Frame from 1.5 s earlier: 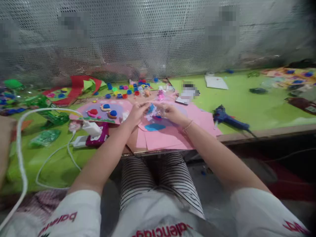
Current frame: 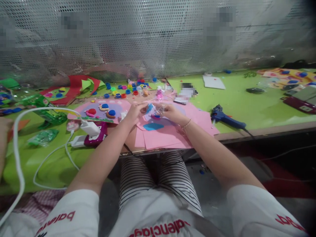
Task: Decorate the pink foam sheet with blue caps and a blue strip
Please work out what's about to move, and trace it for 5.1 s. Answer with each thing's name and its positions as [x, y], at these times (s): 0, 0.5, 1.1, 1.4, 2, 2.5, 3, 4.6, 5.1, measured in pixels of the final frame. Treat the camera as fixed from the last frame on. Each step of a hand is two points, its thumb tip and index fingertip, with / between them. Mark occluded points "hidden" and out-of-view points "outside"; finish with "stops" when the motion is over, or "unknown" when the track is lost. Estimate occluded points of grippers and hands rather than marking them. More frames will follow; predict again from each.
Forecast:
left hand: [150, 103]/[149, 105] [153, 108]/[147, 109] [152, 106]/[150, 106] [152, 108]/[148, 109] [152, 105]/[150, 106] [154, 107]/[151, 108] [152, 105]/[150, 109] [152, 106]/[150, 110] [153, 108]/[151, 112]

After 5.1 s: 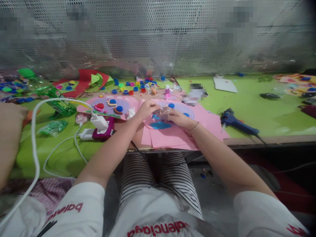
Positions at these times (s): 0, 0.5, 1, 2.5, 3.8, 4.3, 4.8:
small clear plastic bag of blue clay: [161, 114] [163, 108] [165, 106] stops
right hand: [163, 116]/[159, 118] [164, 111]/[158, 104] [166, 105]/[166, 110] [165, 110]/[161, 104] [167, 108]/[164, 107] [165, 111]/[161, 107] [163, 110]/[160, 103]

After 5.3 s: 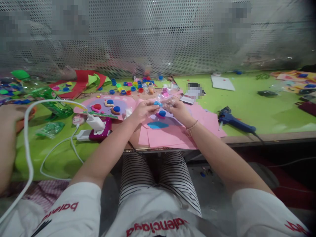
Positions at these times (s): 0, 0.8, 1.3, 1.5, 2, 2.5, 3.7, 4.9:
left hand: [160, 106]/[157, 105] [158, 101]/[155, 104] [150, 98]/[150, 101] [148, 96]/[148, 100] [150, 96]/[149, 101] [151, 97]/[150, 102] [152, 98]/[151, 102] [157, 104]/[155, 102]
right hand: [163, 105]/[160, 104] [159, 111]/[155, 109] [165, 102]/[165, 103] [172, 95]/[173, 103] [167, 100]/[166, 100] [164, 105]/[164, 106] stops

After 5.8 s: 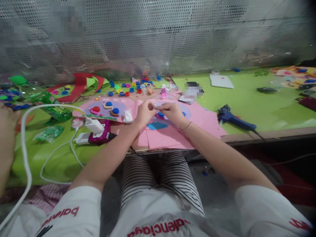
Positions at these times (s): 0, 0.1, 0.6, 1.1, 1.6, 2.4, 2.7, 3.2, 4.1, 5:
left hand: [155, 110]/[153, 107] [156, 109]/[153, 105] [156, 109]/[153, 103] [157, 109]/[151, 104] [160, 106]/[154, 101] [157, 103]/[150, 102] [157, 104]/[150, 103] [156, 104]/[150, 103] [155, 104]/[150, 105] [155, 101]/[146, 103]
right hand: [160, 110]/[158, 111] [161, 109]/[162, 109] [163, 116]/[164, 107] [162, 110]/[167, 103] [162, 104]/[164, 102] [163, 108]/[163, 103] [163, 105]/[164, 102] [162, 105]/[164, 103] [160, 107]/[165, 107] [163, 101]/[163, 101]

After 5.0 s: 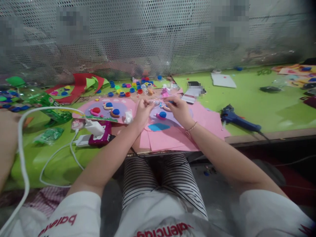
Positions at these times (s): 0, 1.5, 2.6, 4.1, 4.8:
left hand: [156, 102]/[146, 104] [159, 105]/[148, 104] [157, 105]/[150, 103] [161, 104]/[156, 103] [159, 105]/[152, 101]
right hand: [164, 102]/[164, 102] [162, 103]/[161, 102] [160, 105]/[162, 110] [162, 102]/[166, 109] [165, 102]/[168, 101]

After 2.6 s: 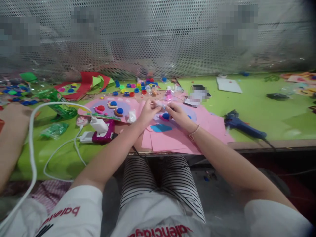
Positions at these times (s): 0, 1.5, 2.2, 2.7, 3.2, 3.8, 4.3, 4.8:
small clear plastic bag of blue clay: [162, 105] [166, 108] [164, 102] [162, 102] [164, 103] [166, 104] [163, 104] [146, 97]
left hand: [162, 106]/[155, 104] [166, 105]/[162, 104] [164, 106]/[157, 101] [165, 105]/[157, 101] [163, 103]/[156, 100] [166, 110]/[166, 106] [164, 107]/[163, 104] [152, 101]/[150, 94]
right hand: [165, 106]/[166, 111] [167, 103]/[171, 110] [171, 104]/[173, 103] [175, 100]/[177, 98] [171, 103]/[176, 102] [169, 106]/[170, 107] [179, 97]/[181, 96] [173, 103]/[174, 101]

